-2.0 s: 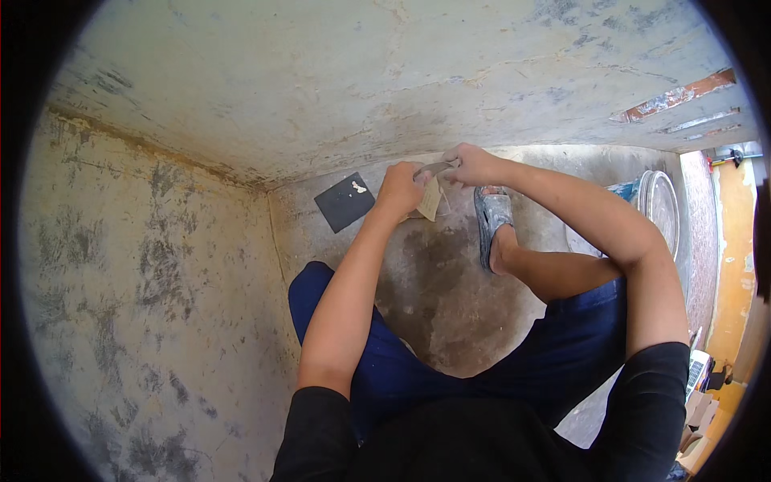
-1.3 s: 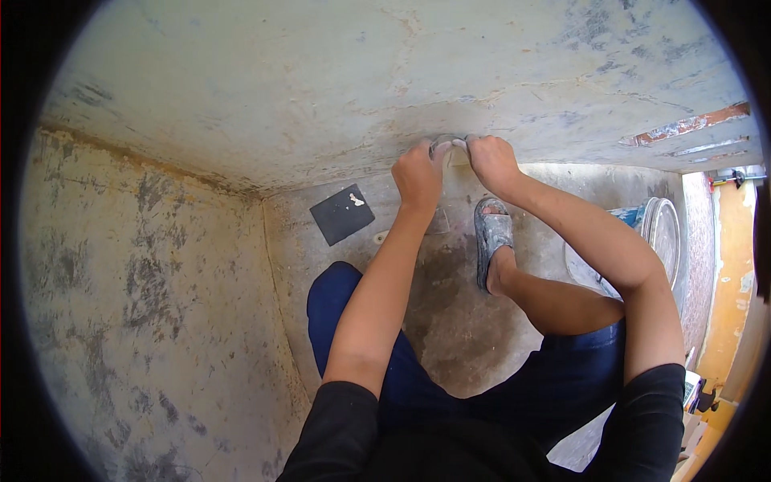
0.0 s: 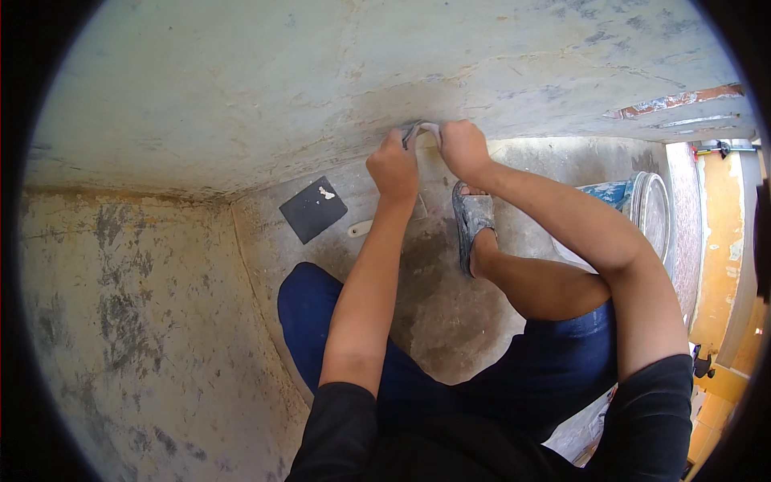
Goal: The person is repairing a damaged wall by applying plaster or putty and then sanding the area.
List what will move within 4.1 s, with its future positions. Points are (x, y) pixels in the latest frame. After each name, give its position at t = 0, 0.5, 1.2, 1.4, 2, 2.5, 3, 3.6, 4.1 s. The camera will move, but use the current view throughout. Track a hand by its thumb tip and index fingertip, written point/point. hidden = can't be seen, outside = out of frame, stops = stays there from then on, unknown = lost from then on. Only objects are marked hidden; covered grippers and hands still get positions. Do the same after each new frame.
worn dark gray sandpaper with white patches: (418, 127) (419, 122) (402, 128) (423, 122) (416, 125) (410, 123) (395, 146) (446, 152) (438, 101)
left hand: (414, 128)/(398, 140) (414, 128)/(398, 141) (401, 127)/(387, 143) (421, 126)/(403, 135) (419, 125)/(403, 140) (410, 126)/(394, 141) (389, 144)/(377, 154) (432, 178)/(415, 166) (308, 98)/(339, 111)
right hand: (431, 129)/(438, 138) (428, 126)/(442, 139) (419, 127)/(425, 134) (440, 132)/(441, 134) (424, 126)/(437, 136) (420, 125)/(431, 135) (393, 137)/(417, 156) (446, 150)/(441, 152) (409, 104)/(416, 105)

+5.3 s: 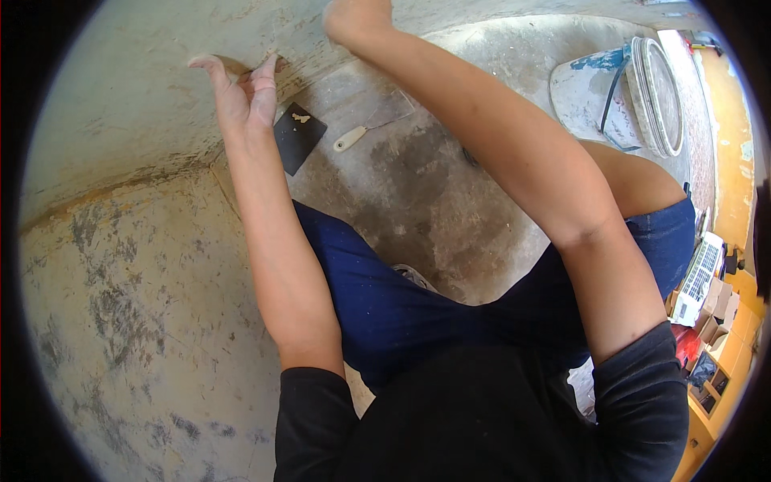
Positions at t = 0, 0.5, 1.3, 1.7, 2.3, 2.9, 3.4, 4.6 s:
worn dark gray sandpaper with white patches: hidden hidden outside outside outside outside outside (329, 37)
left hand: (191, 61)/(229, 41) (210, 30)/(252, 15) (200, 58)/(242, 42) (202, 56)/(239, 40) (201, 54)/(242, 36) (205, 51)/(243, 37) (203, 52)/(249, 37) (313, 30)/(312, 28)
right hand: (342, 0)/(346, 2) outside (365, 20)/(367, 19) (382, 11)/(385, 10) (368, 10)/(366, 11) (367, 3)/(373, 10) (343, 13)/(348, 18) (333, 13)/(336, 27)

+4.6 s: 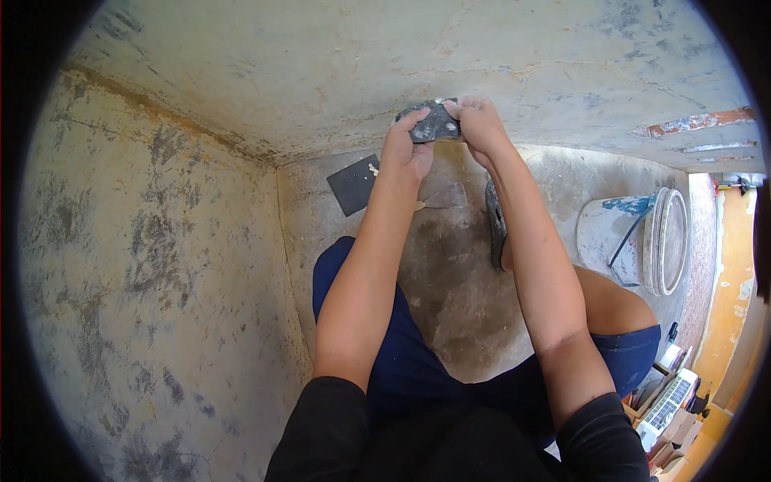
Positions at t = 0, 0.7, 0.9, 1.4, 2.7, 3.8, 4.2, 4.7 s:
worn dark gray sandpaper with white patches: (431, 120) (430, 120) (408, 124) (404, 124) (427, 120) (410, 120) (400, 122) (397, 124)
left hand: (422, 108)/(420, 105) (419, 107)/(414, 105) (400, 114)/(395, 110) (398, 114)/(391, 110) (415, 111)/(409, 109) (411, 104)/(403, 103) (395, 111)/(388, 107) (398, 110)/(389, 105)
right hand: (442, 102)/(440, 114) (447, 100)/(440, 113) (421, 106)/(418, 119) (421, 109)/(420, 120) (437, 104)/(434, 114) (428, 103)/(427, 111) (418, 103)/(417, 113) (420, 104)/(418, 112)

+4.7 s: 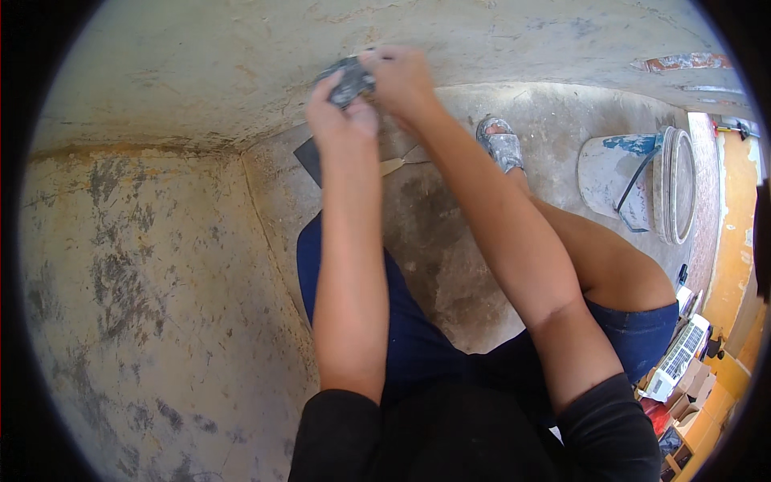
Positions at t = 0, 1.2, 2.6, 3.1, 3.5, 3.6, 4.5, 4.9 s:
worn dark gray sandpaper with white patches: (348, 81) (370, 137) (346, 134) (388, 127) (396, 94) (397, 92) (406, 105) (399, 112)
left hand: (345, 66)/(335, 62) (361, 125)/(357, 112) (354, 146)/(357, 138) (389, 129)/(398, 122) (374, 99)/(385, 81) (375, 96)/(382, 80) (372, 116)/(396, 90) (371, 104)/(365, 101)
right hand: (371, 54)/(372, 62) (401, 125)/(389, 125) (372, 146)/(370, 136) (413, 126)/(406, 123) (414, 86)/(403, 79) (415, 84)/(402, 78) (412, 107)/(415, 93) (417, 119)/(416, 102)

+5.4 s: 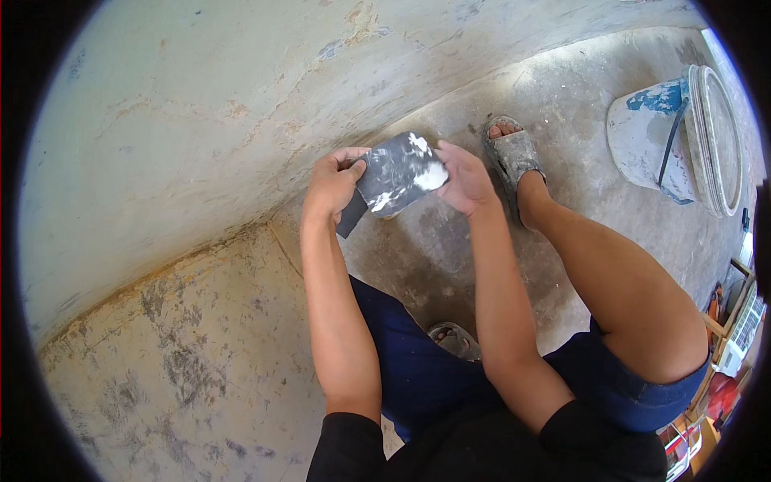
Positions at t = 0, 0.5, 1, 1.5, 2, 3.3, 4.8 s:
worn dark gray sandpaper with white patches: (399, 174) (407, 144) (367, 117) (359, 129) (362, 127) (370, 122) (378, 119)
left hand: (364, 163)/(370, 156) (370, 160)/(351, 151) (211, 206)/(294, 157) stops
right hand: (443, 141)/(418, 145) (399, 138)/(394, 138) (356, 124)/(358, 122) (362, 130)/(360, 128) (365, 127)/(363, 124) (369, 126)/(365, 123) (376, 124)/(374, 123)

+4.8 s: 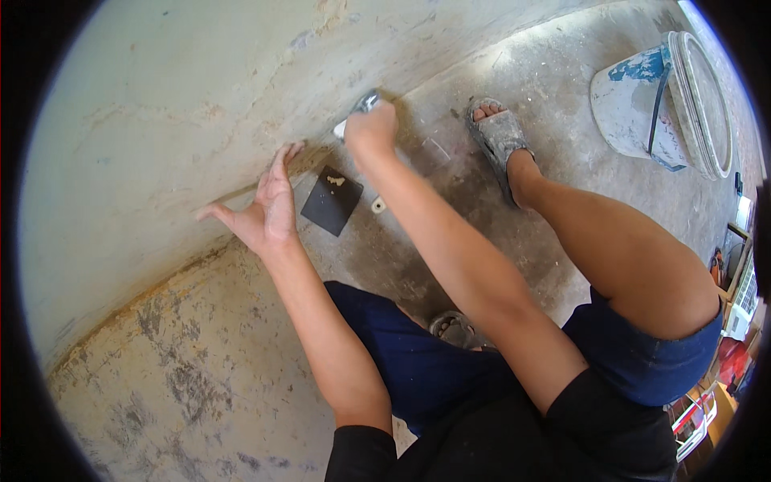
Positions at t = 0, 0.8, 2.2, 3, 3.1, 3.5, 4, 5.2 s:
worn dark gray sandpaper with white patches: (358, 111) (376, 101) (365, 96) (344, 121) (337, 124) (319, 136) (323, 134) (318, 140)
left hand: (195, 219)/(279, 156) (196, 219)/(280, 156) (194, 216)/(279, 155) (195, 216)/(279, 154) (197, 215)/(280, 154) (196, 218)/(281, 155) (195, 225)/(267, 172) (195, 223)/(265, 171)
right hand: (356, 116)/(354, 115) (369, 111)/(367, 108) (368, 101)/(366, 101) (343, 131)/(340, 124) (340, 132)/(336, 126) (326, 142)/(323, 138) (320, 142)/(318, 137) (320, 136)/(319, 132)

